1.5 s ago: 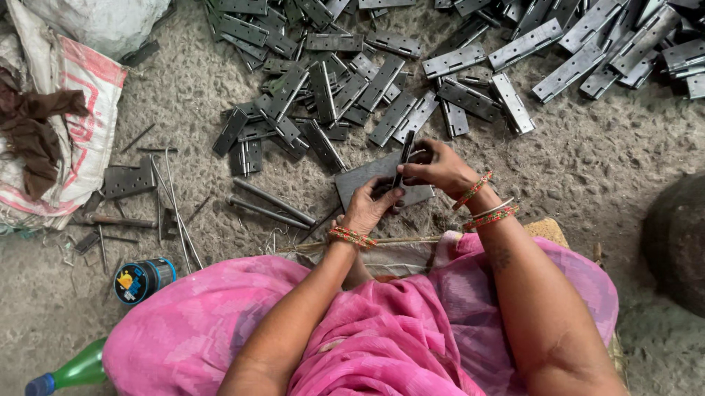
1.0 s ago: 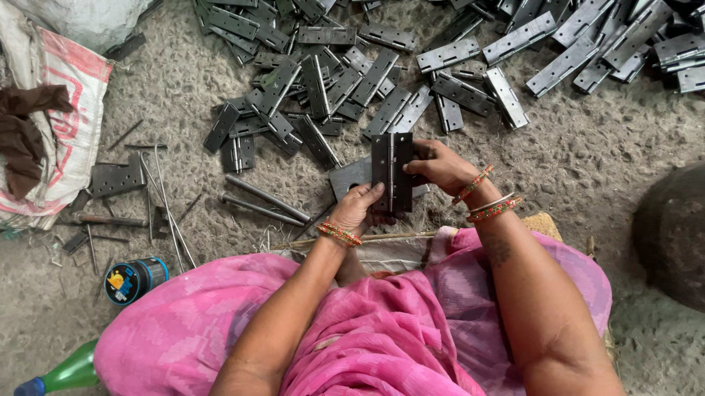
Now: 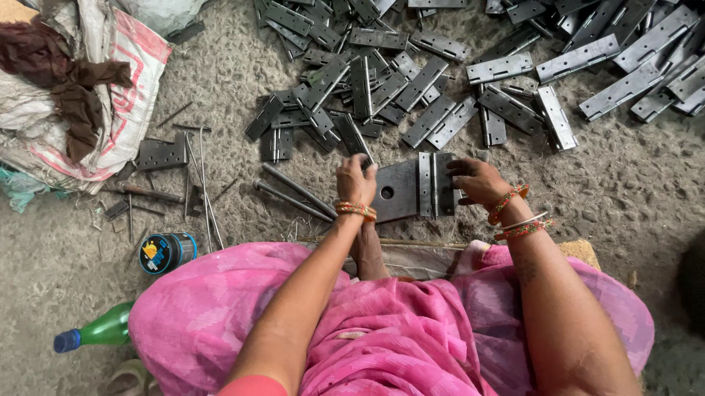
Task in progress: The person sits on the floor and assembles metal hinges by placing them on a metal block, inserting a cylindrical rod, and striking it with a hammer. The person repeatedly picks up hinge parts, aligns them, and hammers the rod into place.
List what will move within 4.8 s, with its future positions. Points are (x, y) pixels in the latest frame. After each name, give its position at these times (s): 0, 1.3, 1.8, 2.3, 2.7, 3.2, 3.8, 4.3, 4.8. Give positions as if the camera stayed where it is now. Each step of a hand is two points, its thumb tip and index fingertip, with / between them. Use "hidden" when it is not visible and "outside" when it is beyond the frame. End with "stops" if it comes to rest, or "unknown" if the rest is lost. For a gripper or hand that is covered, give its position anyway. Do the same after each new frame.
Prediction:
steel butt hinge: (436, 184) (437, 184) (440, 184) (440, 182) (453, 180) (453, 180) (453, 180) (445, 196) (455, 184)
steel butt hinge: (352, 139) (335, 128) (367, 122) (394, 166) (450, 147) (459, 144) (513, 131) (538, 139) (537, 130)
left hand: (378, 165)/(365, 155) (355, 159)/(340, 143) (374, 157)/(365, 153) (393, 190)/(383, 182) (436, 181)/(427, 167) (450, 176)/(438, 146) (419, 170)/(398, 159) (430, 179)/(426, 176) (406, 170)/(403, 169)
right hand: (454, 180)/(448, 165) (454, 176)/(448, 166) (453, 170)/(447, 160) (443, 168)/(438, 161) (447, 143)/(437, 150) (468, 136)/(456, 155) (535, 111)/(501, 121) (559, 107)/(545, 109) (553, 101)/(544, 100)

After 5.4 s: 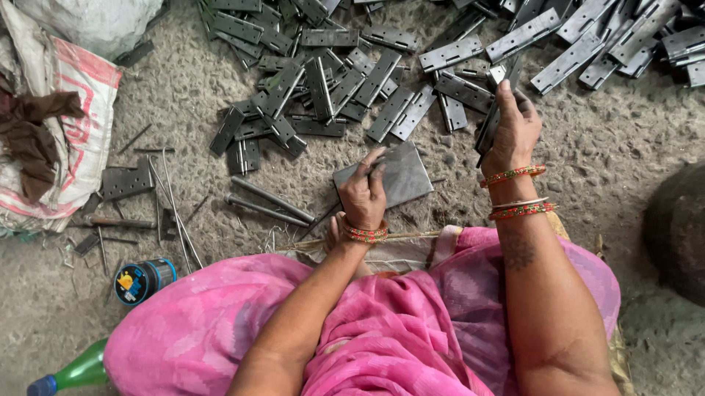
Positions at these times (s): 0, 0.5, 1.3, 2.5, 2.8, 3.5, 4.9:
steel butt hinge: (378, 165) (343, 170) (383, 154) (426, 174) (440, 177) hidden (516, 196)
steel butt hinge: (496, 116) (494, 113) (506, 109) (540, 102) (496, 101) (489, 86) (347, 187)
left hand: (377, 166)/(378, 158) (371, 175)/(373, 164) (381, 165)/(376, 165) (400, 177)/(388, 182) (360, 157)/(347, 156) (504, 163)/(521, 160) (348, 192)/(354, 192)
right hand: (507, 85)/(500, 84) (504, 86)/(504, 87) (519, 80)/(513, 83) (562, 74)/(553, 85) (508, 76)/(514, 84) (489, 75)/(495, 84) (496, 148)/(495, 135)

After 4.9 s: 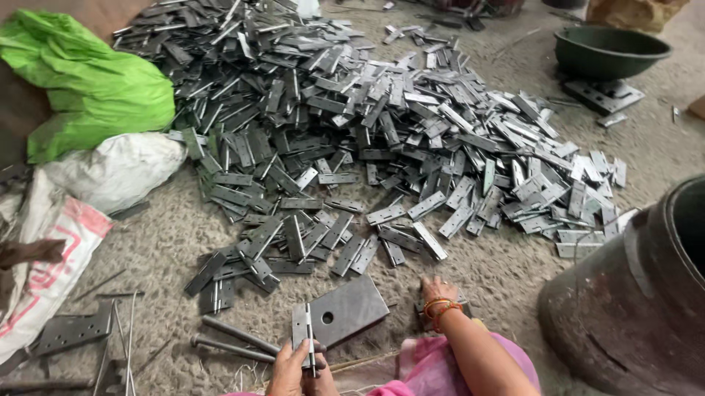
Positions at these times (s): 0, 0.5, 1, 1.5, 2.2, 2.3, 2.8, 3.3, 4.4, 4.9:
steel butt hinge: (443, 311) (442, 311) (556, 202) hidden hidden hidden hidden hidden hidden hidden
steel butt hinge: (305, 332) (313, 327) (313, 327) (315, 322) (375, 296) (377, 280) (383, 285) (384, 284) (378, 291) (363, 289)
long steel bolt (hammer): (233, 350) (233, 350) (233, 350) (233, 350) (233, 350) (233, 350) (224, 353) (217, 363) (384, 259) (325, 291)
left hand: (307, 336)/(312, 337) (318, 323)/(324, 324) (320, 324)/(327, 328) (321, 325)/(324, 324) (341, 331)/(330, 320) (309, 323)/(303, 321) (254, 352)/(240, 364) (236, 365)/(237, 374) (359, 275)/(363, 266) (324, 307)/(319, 299)
right hand: (426, 289)/(423, 279) (440, 313)/(441, 295) (530, 213)/(536, 206) unknown

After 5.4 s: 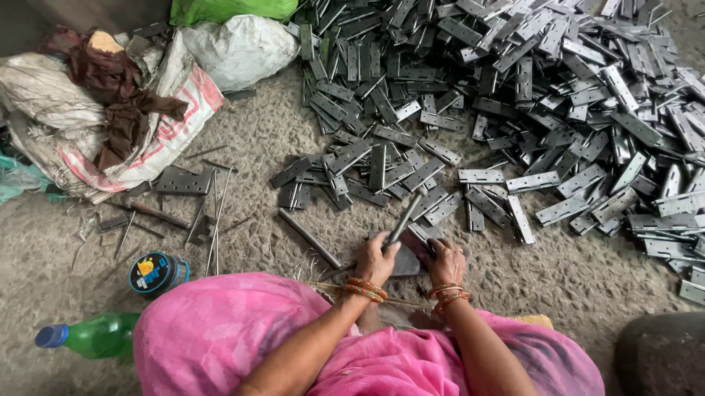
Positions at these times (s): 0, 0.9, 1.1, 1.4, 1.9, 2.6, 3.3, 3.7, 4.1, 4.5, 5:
steel butt hinge: (420, 240) (424, 252) (424, 252) (419, 247) (443, 258) (443, 268) (440, 247) (435, 244) stops
long steel bolt (hammer): (403, 221) (424, 239) (420, 260) (416, 257) (421, 251) (401, 264) (388, 262) (392, 130) (441, 246) (446, 162) (429, 246)
left hand: (400, 238)/(394, 228) (417, 265)/(406, 273) (422, 276)/(409, 282) (414, 273)/(403, 282) (396, 268)/(390, 263) (388, 273)/(379, 274) (378, 272)/(369, 269) (368, 192)/(371, 166) (414, 256)/(411, 245) (399, 212)/(400, 207) (408, 264)/(403, 253)
right hand: (420, 251)/(429, 233) (466, 228)/(468, 224) (462, 232)/(464, 227) (428, 250)/(443, 238) (440, 265)/(467, 273) (431, 272)/(441, 281) (434, 240)/(446, 233) (426, 242)/(431, 241) stops

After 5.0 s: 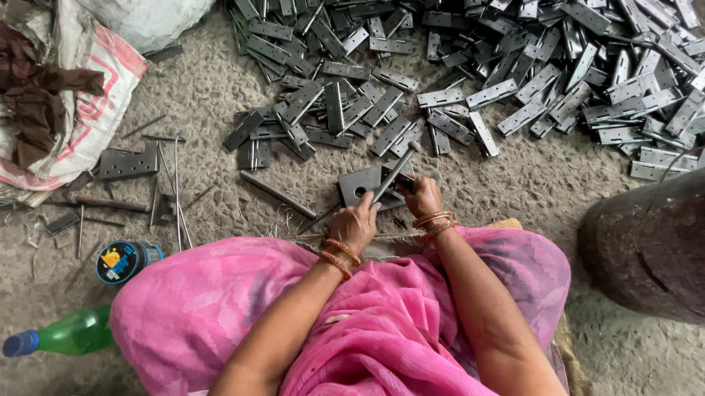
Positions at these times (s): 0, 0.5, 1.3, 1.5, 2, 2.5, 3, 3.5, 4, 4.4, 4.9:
steel butt hinge: (400, 179) (398, 180) (417, 172) (443, 163) (440, 181) (450, 169) stops
steel butt hinge: (390, 135) (390, 135) (390, 135) (390, 135) (390, 135) (390, 135) (390, 135) (372, 152) (418, 169) (421, 150) (403, 163)
long steel bolt (hammer): (393, 176) (384, 83) (290, 195) (299, 190) (303, 184) (308, 192) (308, 192) (308, 192) (308, 192) (297, 195) (294, 196)
left hand: (380, 201)/(373, 192) (376, 163)/(364, 138) (305, 198)/(307, 205) (322, 205)/(312, 212) (316, 209)/(308, 206) (357, 189)/(352, 184) (368, 172)/(364, 153) (348, 174)/(346, 170) (402, 199)/(399, 192) (313, 212)/(304, 207) (301, 218)/(290, 218)
right hand: (394, 181)/(396, 173) (397, 181)/(399, 179) (424, 158)/(429, 152) (450, 150)/(455, 144) (448, 172)/(455, 162) (471, 142)/(468, 134) (470, 142)/(466, 134) (443, 151)/(438, 146) (401, 164)/(400, 177) (414, 149)/(413, 149) (390, 163)/(390, 159)

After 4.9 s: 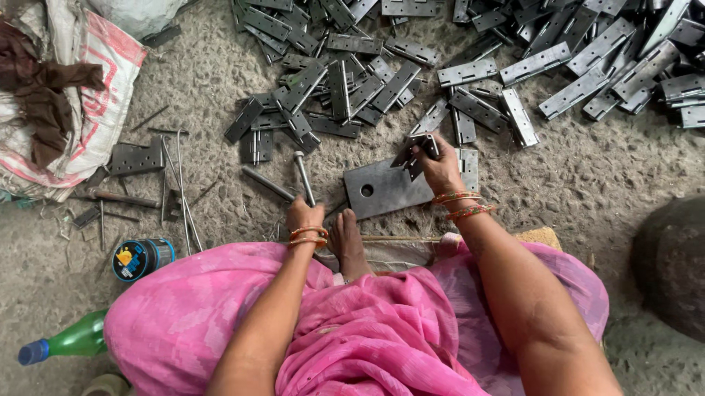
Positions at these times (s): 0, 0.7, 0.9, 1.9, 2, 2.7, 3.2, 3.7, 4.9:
steel butt hinge: (416, 154) (401, 158) (405, 160) (409, 152) (408, 155) (415, 155) (404, 162) (378, 190) (467, 175)
long steel bolt (hammer): (306, 183) (292, 97) (399, 158) (388, 129) (359, 55) (337, 150) (294, 180) stops
left hand: (318, 202)/(307, 202) (346, 167)/(341, 134) (385, 186)/(380, 170) (376, 167)/(378, 157) (354, 145)/(355, 125) (339, 180)/(346, 182) (339, 175)/(333, 169) (367, 206)/(376, 203) (383, 201)/(385, 199)
right hand: (410, 145)/(410, 141) (400, 158)/(398, 151) (400, 161)/(398, 152) (409, 154)/(407, 150) (408, 154)/(408, 150) (415, 149)/(417, 149) (408, 152)/(406, 154) (383, 184)/(379, 182) (506, 113)/(508, 101)

